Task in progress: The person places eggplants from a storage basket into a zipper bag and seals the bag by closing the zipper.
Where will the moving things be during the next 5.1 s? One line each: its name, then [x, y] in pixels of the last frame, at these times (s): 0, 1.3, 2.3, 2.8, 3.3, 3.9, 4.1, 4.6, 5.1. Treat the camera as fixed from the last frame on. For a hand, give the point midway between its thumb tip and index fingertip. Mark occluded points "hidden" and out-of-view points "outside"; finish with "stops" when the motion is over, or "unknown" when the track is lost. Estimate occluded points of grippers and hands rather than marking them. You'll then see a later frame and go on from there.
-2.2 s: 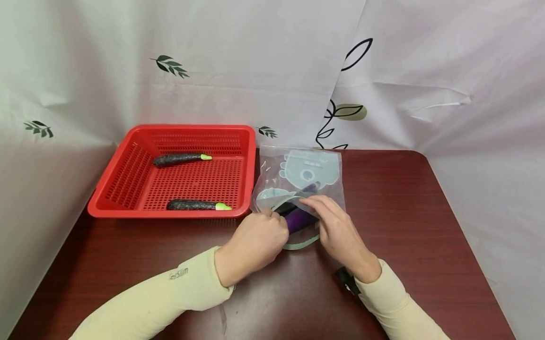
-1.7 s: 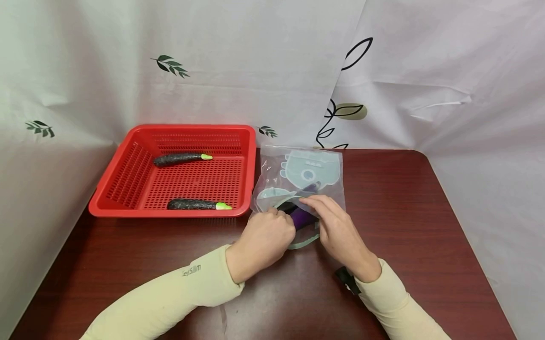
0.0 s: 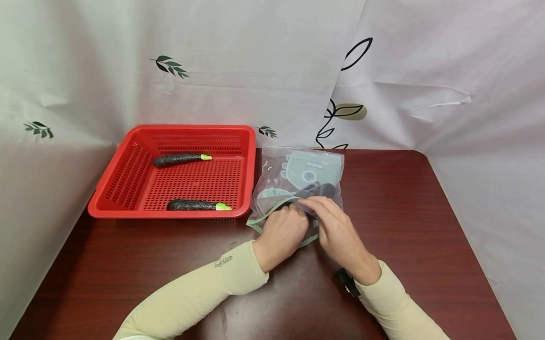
purple eggplant: [316, 199] [320, 193] [321, 189] stops
left hand: [296, 219] [301, 217] [306, 211] [304, 212] unknown

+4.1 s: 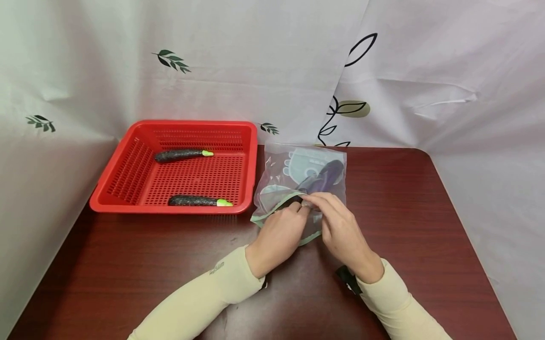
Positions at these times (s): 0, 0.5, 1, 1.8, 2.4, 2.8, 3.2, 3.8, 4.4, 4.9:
left hand: [302, 213] [295, 212] [284, 206] [260, 193] [237, 176] [226, 169] [215, 159] [201, 151] [195, 147] [188, 147]

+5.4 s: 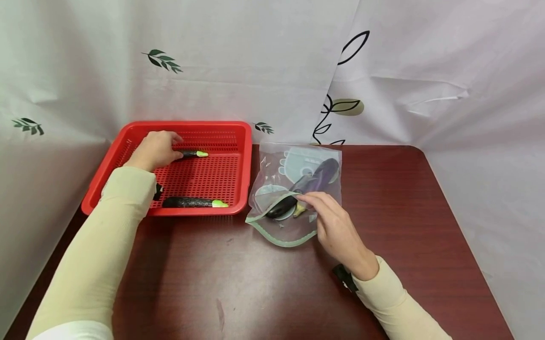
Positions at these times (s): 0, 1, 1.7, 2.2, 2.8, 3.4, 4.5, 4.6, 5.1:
left hand: [174, 148] [162, 156] [159, 159] [157, 161] [155, 162] [155, 161] [154, 159] [156, 160] [158, 163]

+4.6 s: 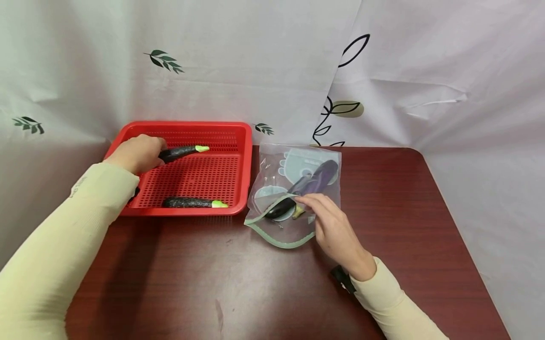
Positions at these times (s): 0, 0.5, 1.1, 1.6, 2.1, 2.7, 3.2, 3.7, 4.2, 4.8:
dark eggplant with green stem: [177, 152] [180, 155] [186, 158] [195, 164] [202, 173] [216, 187] [230, 204] [245, 216] [257, 220] [269, 221]
left hand: [156, 160] [158, 163] [165, 167] [173, 174] [181, 185] [195, 199] [208, 215] [222, 228] [231, 234] [245, 239]

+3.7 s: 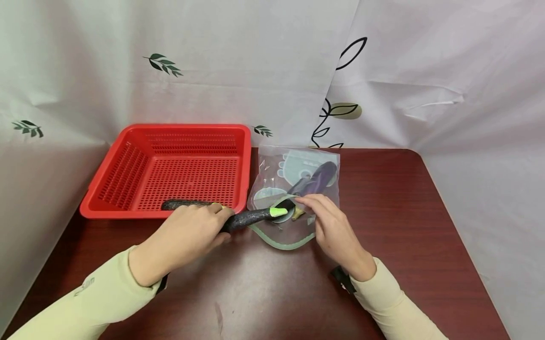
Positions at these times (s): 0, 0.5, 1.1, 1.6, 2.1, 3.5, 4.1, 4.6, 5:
dark eggplant with green stem: [244, 218] [256, 222] [268, 223] [276, 220] [283, 218] [294, 214] stops
left hand: [222, 230] [230, 236] [244, 241] [254, 239] [265, 238] [281, 218] [285, 221] [283, 223] [280, 231]

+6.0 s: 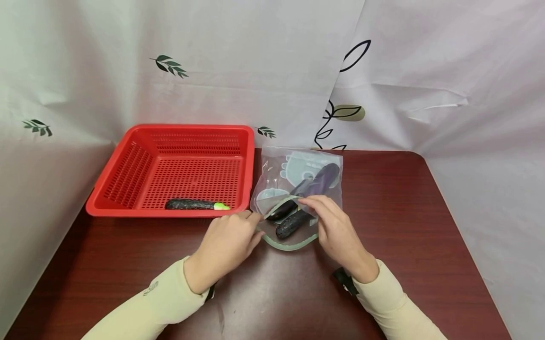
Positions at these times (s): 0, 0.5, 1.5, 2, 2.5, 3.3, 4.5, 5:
left hand: [256, 231] [232, 214] [194, 197] [179, 191] [175, 194] [164, 199] [162, 206] [166, 209]

